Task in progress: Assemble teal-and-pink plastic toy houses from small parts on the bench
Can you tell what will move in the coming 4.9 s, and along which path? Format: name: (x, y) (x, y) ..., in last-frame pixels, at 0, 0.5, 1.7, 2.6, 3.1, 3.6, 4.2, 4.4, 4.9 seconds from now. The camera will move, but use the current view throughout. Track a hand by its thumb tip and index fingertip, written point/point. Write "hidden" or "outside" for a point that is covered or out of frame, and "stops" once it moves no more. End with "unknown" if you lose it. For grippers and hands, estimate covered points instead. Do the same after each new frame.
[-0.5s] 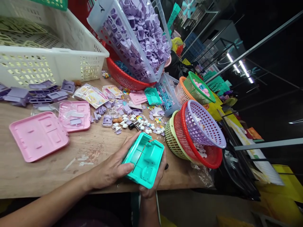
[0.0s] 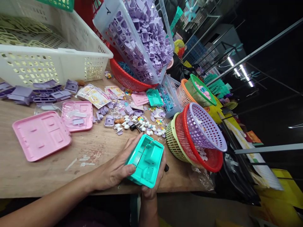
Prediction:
teal toy house half with stepped interior: (151, 164) (149, 164) (142, 161) (139, 151) (143, 160) (138, 161) (141, 162) (141, 157) (144, 177)
teal toy house half with ribbed wall: (136, 156) (135, 157) (132, 174) (132, 164) (133, 170) (134, 165) (136, 164) (136, 160) (137, 167)
left hand: (136, 169)/(142, 136) (135, 170)/(143, 136) (132, 174)/(132, 148) (128, 174)/(126, 134) (140, 185)/(141, 136) (141, 172)/(143, 140) (145, 180)/(144, 141) (143, 175)/(140, 139) (139, 167)/(137, 151)
right hand: (137, 186)/(164, 150) (141, 189)/(163, 150) (143, 187)/(146, 141) (159, 154)/(148, 145) (133, 164)/(140, 139) (116, 179)/(135, 142) (120, 178)/(137, 144) (131, 171)/(142, 143) (173, 156)/(153, 143)

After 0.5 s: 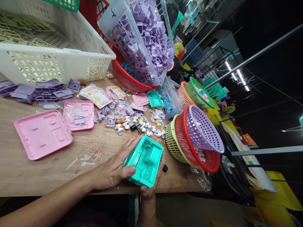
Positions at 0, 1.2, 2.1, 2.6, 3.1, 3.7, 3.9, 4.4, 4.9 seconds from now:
teal toy house half with stepped interior: (150, 164) (143, 161) (139, 151) (144, 160) (139, 161) (142, 162) (142, 158) (145, 177) (150, 186)
teal toy house half with ribbed wall: (136, 157) (133, 174) (132, 164) (134, 169) (135, 165) (137, 164) (137, 160) (139, 167) (147, 172)
left hand: (137, 170)/(144, 137) (133, 174)/(133, 148) (129, 174)/(127, 134) (140, 184)/(142, 137) (142, 172)/(144, 141) (145, 180)/(145, 141) (143, 175)/(141, 139) (141, 167)/(138, 151) (146, 191)/(152, 165)
right hand: (142, 189)/(163, 150) (146, 186)/(148, 142) (159, 154)/(148, 146) (136, 163)/(141, 140) (118, 178)/(137, 142) (122, 178)/(139, 145) (133, 171)/(143, 143) (173, 157)/(154, 143) (169, 164)/(153, 155)

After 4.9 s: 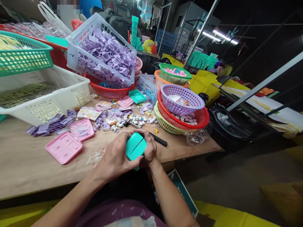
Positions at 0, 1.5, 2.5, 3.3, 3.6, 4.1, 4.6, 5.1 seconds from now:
teal toy house half with stepped interior: (139, 150) (128, 171) (131, 171) (123, 154) (130, 153) (130, 152) (135, 146) (140, 145)
teal toy house half with ribbed wall: (134, 143) (118, 170) (120, 171) (120, 145) (126, 143) (126, 143) (125, 144) (131, 143)
left hand: (139, 156)/(136, 137) (127, 151)/(128, 158) (129, 154)/(124, 162) (122, 161)/(121, 143) (126, 162)/(127, 141) (130, 156)/(128, 141) (124, 152)/(125, 128) (133, 157)/(138, 127)
right hand: (148, 132)/(135, 131) (141, 143)/(139, 157) (141, 144)/(141, 158) (128, 141)/(126, 146) (137, 139)/(132, 147) (135, 137)/(124, 132) (129, 150)/(141, 125) (132, 157)/(146, 131)

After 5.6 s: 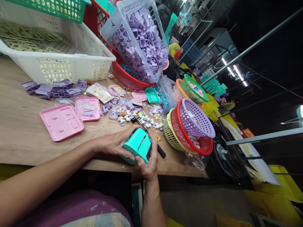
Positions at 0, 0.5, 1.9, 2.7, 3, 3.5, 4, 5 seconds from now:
teal toy house half with stepped interior: (143, 148) (139, 145) (138, 143) (138, 149) (138, 149) (139, 148) (139, 141) (133, 139)
teal toy house half with ribbed wall: (134, 143) (131, 139) (134, 149) (126, 150) (125, 148) (127, 147) (130, 134) (129, 128)
left hand: (135, 157)/(145, 130) (134, 159)/(130, 121) (140, 156)/(141, 135) (147, 126)/(138, 132) (143, 128)/(131, 136) (146, 127)/(134, 137) (136, 155)/(130, 120) (130, 152)/(125, 121)
right hand: (136, 158)/(150, 135) (131, 159)/(152, 134) (134, 142)/(132, 130) (149, 132)/(142, 132) (139, 129)/(137, 138) (145, 129)/(139, 138) (153, 128)/(141, 129) (125, 144)/(133, 120)

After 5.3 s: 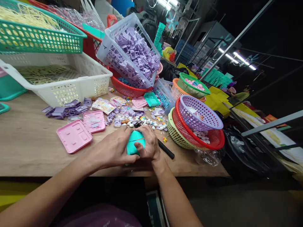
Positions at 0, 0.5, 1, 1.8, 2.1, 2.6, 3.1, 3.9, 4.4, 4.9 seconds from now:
teal toy house half with stepped interior: (137, 147) (138, 149) (132, 150) (130, 164) (131, 163) (131, 164) (134, 140) (125, 145) (123, 160) (121, 155)
teal toy house half with ribbed wall: (135, 137) (134, 139) (120, 164) (122, 191) (124, 187) (123, 190) (122, 151) (124, 134) (121, 146) (115, 155)
left hand: (137, 156)/(135, 136) (138, 155)/(137, 133) (126, 171)/(124, 148) (111, 187)/(112, 194) (113, 184)/(115, 190) (113, 189)/(118, 194) (127, 162)/(124, 132) (128, 146)/(128, 130) (127, 174)/(116, 134) (128, 164)/(121, 139)
right hand: (133, 143)/(132, 132) (154, 141)/(144, 138) (120, 169)/(124, 168) (132, 185)/(131, 192) (132, 182)/(132, 190) (130, 186)/(130, 196) (123, 156)/(128, 154) (126, 133)/(123, 128) (139, 146)/(130, 133) (101, 166)/(113, 140)

